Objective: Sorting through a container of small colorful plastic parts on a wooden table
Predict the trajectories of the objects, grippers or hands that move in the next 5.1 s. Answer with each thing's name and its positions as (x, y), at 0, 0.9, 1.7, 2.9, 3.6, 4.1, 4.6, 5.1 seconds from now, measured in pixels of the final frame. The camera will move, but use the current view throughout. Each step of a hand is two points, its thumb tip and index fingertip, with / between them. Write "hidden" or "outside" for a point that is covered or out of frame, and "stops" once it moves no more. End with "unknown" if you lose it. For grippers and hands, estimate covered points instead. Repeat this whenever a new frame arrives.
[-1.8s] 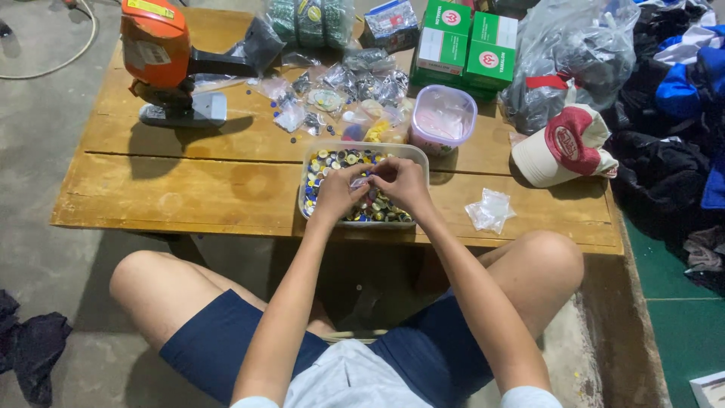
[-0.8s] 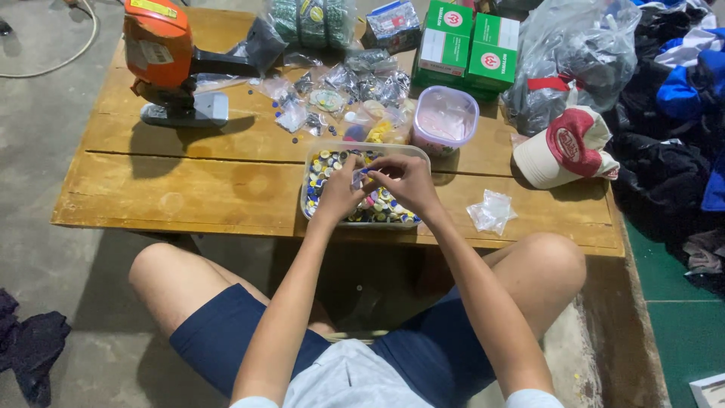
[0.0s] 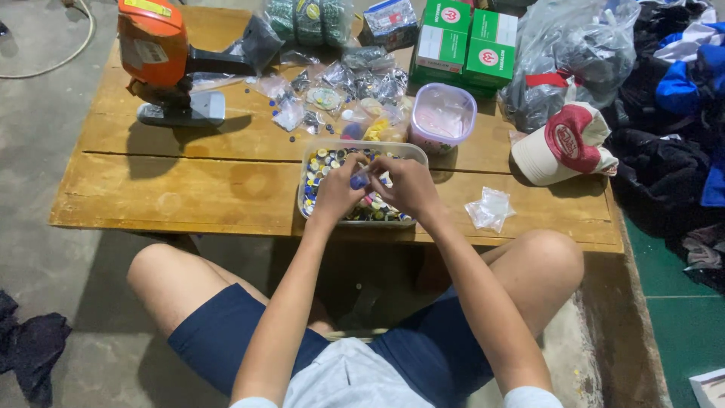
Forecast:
small clear bag of blue buttons: (359, 179) (336, 175) (338, 175) (349, 181) (340, 176) (344, 181) (339, 182) (346, 175)
left hand: (375, 187)/(367, 165) (357, 169)/(336, 164) (356, 165)/(345, 161) (365, 180)/(354, 161) (352, 170)/(342, 159) (359, 175)/(349, 163) (351, 182)/(340, 167) (354, 178)/(353, 167)
right hand: (369, 178)/(369, 173) (379, 181)/(378, 170) (370, 168)/(369, 157) (371, 167)/(364, 152) (375, 171)/(373, 167) (369, 169)/(366, 167) (372, 170)/(369, 163) (371, 195)/(367, 188)

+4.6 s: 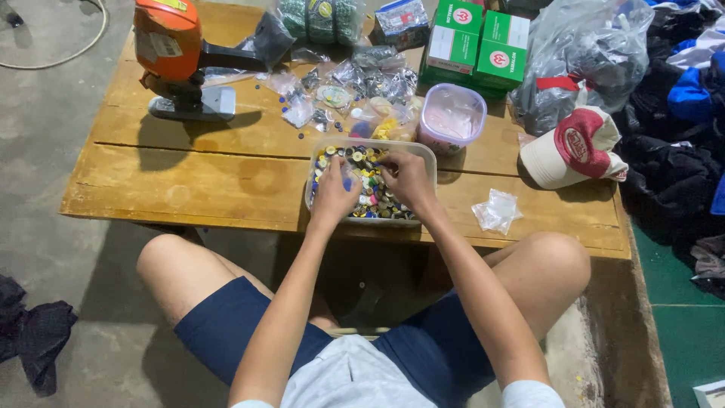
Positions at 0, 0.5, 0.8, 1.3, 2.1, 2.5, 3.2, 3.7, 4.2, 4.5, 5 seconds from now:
left hand: (359, 179)/(349, 164) (362, 176)/(362, 165) (359, 174)/(358, 163) (363, 170)/(363, 164) (363, 178)/(365, 169) (362, 182)/(366, 169) (370, 175)/(368, 168) (369, 173)/(368, 166) (371, 185)/(370, 168) (370, 192)/(369, 165) (369, 197)/(369, 167)
right hand: (381, 168)/(377, 160) (378, 193)/(374, 186) (379, 188)/(373, 184) (376, 188)/(374, 183) (373, 175)/(374, 169) (365, 175)/(368, 172) (370, 172)/(372, 167) (366, 173)/(370, 167) (369, 170)/(375, 160) (372, 182)/(366, 169) (379, 178)/(365, 160)

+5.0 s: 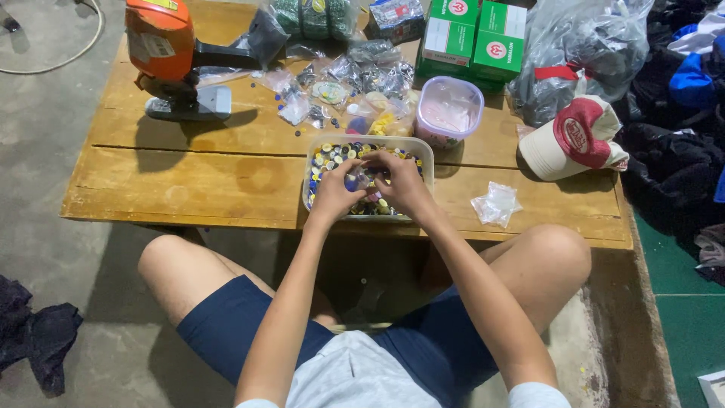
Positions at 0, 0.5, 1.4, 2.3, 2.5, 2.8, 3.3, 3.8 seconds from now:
small clear bag of blue buttons: (356, 179) (341, 166) (344, 173) (339, 168) (351, 179) (348, 176) (354, 180) (349, 176)
left hand: (366, 194)/(366, 163) (353, 158)/(351, 154) (357, 167)/(349, 167) (350, 163)/(346, 153) (366, 182)/(362, 167) (356, 181)/(354, 166) (362, 190)/(370, 169) (357, 177)/(356, 168)
right hand: (376, 174)/(361, 157) (383, 171)/(381, 166) (382, 192)/(378, 194) (382, 185)/(376, 179) (382, 194)/(381, 188) (385, 179)/(384, 180) (384, 176)/(381, 170) (376, 175)/(379, 177)

